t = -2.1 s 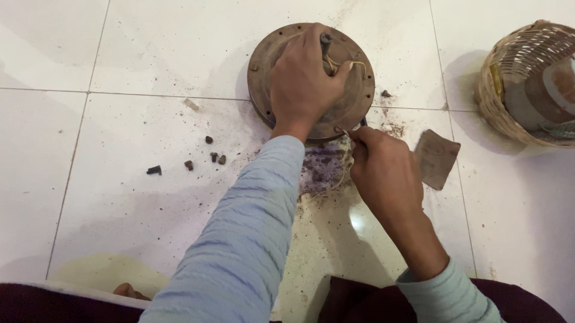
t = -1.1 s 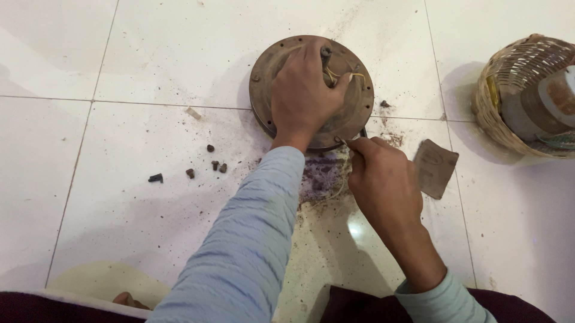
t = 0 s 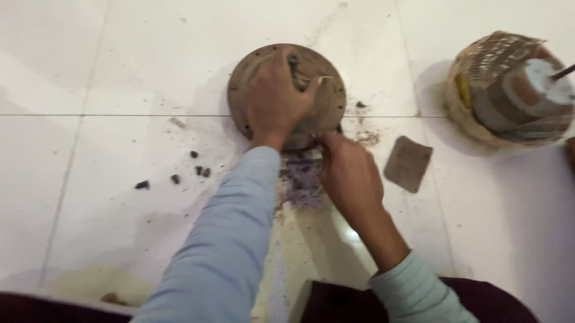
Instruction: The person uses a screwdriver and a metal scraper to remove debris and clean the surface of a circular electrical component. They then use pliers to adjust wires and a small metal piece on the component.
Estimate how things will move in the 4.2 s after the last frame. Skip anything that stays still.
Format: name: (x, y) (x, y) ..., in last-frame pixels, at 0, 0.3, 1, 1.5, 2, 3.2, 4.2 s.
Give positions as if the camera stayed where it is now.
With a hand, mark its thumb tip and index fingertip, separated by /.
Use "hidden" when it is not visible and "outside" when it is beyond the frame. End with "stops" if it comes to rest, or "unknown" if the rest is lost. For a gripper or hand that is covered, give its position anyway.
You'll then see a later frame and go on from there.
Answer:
yellow-handled screwdriver: (319, 144) (340, 156) (335, 155) (337, 157) (342, 147) (336, 167) (335, 161)
left hand: (320, 76)/(289, 49) (316, 78)/(291, 56) (318, 77)/(293, 53) (322, 76)/(297, 52) (315, 76)/(298, 51) (317, 76)/(303, 55) (315, 84)/(300, 63)
right hand: (323, 144)/(318, 139) (343, 160)/(340, 151) (334, 162)/(333, 149) (340, 162)/(332, 145) (345, 155)/(339, 141) (335, 170)/(332, 154) (334, 173)/(328, 156)

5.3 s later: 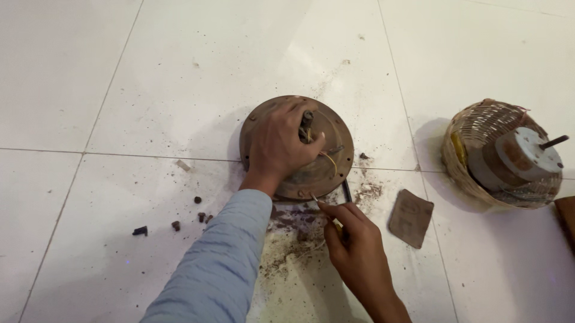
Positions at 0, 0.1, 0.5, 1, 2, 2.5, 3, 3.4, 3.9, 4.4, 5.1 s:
yellow-handled screwdriver: (326, 214) (320, 214) (311, 206) (314, 211) (312, 206) (316, 211) (322, 204) (351, 193) (331, 206) (344, 199) (320, 201)
left hand: (321, 132)/(311, 102) (321, 135)/(315, 107) (318, 136)/(314, 106) (319, 137)/(312, 107) (314, 131)/(305, 104) (316, 129)/(305, 101) (316, 130)/(304, 103) (318, 129)/(307, 104) (336, 142)/(312, 95) (327, 146)/(314, 131) (323, 120)/(312, 110)
right hand: (327, 224)/(321, 204) (322, 223)/(315, 205) (310, 214)/(304, 200) (317, 221)/(312, 206) (313, 213)/(308, 199) (326, 213)/(322, 202) (327, 208)/(324, 193) (344, 201)/(340, 190) (338, 216)/(334, 195) (341, 206)/(340, 184) (325, 212)/(321, 199)

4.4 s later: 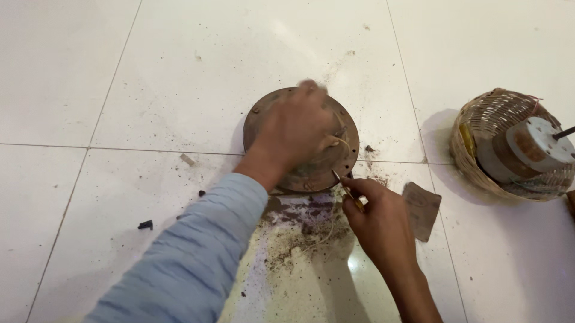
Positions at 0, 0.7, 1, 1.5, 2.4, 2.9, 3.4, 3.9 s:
yellow-handled screwdriver: (349, 193) (325, 195) (350, 188) (332, 194) (342, 199) (327, 207) (310, 222) (326, 206)
left hand: (332, 139)/(319, 124) (328, 112)/(316, 103) (324, 104)/(315, 104) (326, 105)/(318, 102) (326, 107)/(321, 106) (326, 106)/(321, 105) (327, 104)/(320, 103) (323, 96)/(317, 101)
right hand: (347, 200)/(345, 178) (331, 206)/(326, 193) (350, 199)/(347, 182) (336, 204)/(332, 190) (339, 211)/(338, 185) (335, 217)/(330, 197) (316, 224)/(309, 204) (327, 213)/(323, 194)

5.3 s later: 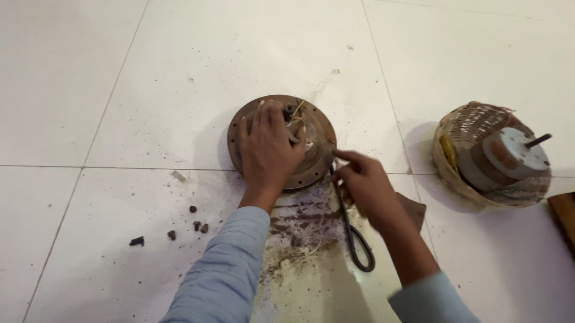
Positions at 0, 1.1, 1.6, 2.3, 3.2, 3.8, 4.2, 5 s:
yellow-handled screwdriver: (337, 165) (327, 195) (302, 202) (312, 201) (318, 209) (302, 213) (312, 213) (307, 212)
left hand: (300, 129)/(278, 104) (301, 134)/(270, 110) (302, 139)/(274, 109) (305, 138)/(277, 108) (301, 142)/(276, 112) (302, 139)/(278, 109) stops
right hand: (339, 170)/(332, 153) (330, 202)/(324, 192) (310, 222)/(307, 199) (319, 212)/(316, 196) (319, 213)/(315, 200) (313, 213)/(309, 205) (319, 214)/(313, 205) (315, 219)/(310, 199)

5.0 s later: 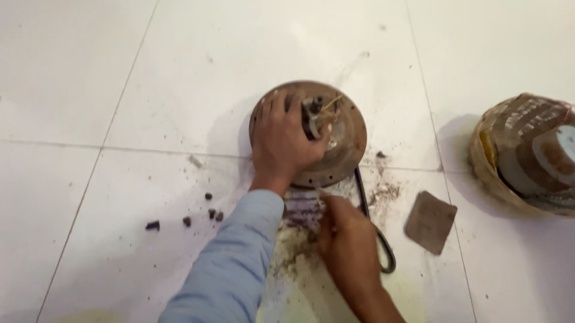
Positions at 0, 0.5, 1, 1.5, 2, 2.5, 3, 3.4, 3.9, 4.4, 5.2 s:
yellow-handled screwdriver: (324, 204) (334, 188) (357, 204) (340, 208) (340, 208) (342, 203) (349, 219) (353, 212) (342, 204) (334, 197) (342, 200)
left hand: (325, 125)/(298, 90) (327, 125)/(299, 92) (329, 127)/(299, 95) (331, 127)/(301, 96) (334, 127)/(304, 91) (334, 128)/(303, 93) (333, 132)/(306, 94) (340, 126)/(306, 90) (331, 128)/(304, 90) stops
right hand: (332, 211)/(328, 190) (337, 203)/(332, 189) (353, 217)/(351, 202) (345, 226)/(351, 190) (340, 221)/(340, 204) (339, 212)/(342, 203) (340, 226)/(344, 225) (353, 220)/(361, 208) (340, 216)/(340, 200) (331, 210)/(336, 204) (340, 211)/(342, 201)

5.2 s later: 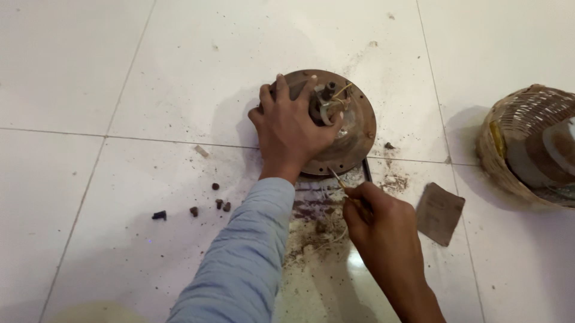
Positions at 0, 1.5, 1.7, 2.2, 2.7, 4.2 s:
yellow-handled screwdriver: (348, 192) (337, 195) (337, 194) (339, 195) (340, 201) (348, 193)
left hand: (337, 117)/(308, 78) (332, 120)/(306, 79) (331, 120)/(305, 81) (335, 120)/(308, 81) (336, 116)/(309, 78) (342, 125)/(323, 82)
right hand: (346, 203)/(348, 193) (337, 206)/(340, 194) (335, 206)/(339, 197) (340, 206)/(342, 201) (337, 210)/(342, 201) (344, 203)/(345, 191)

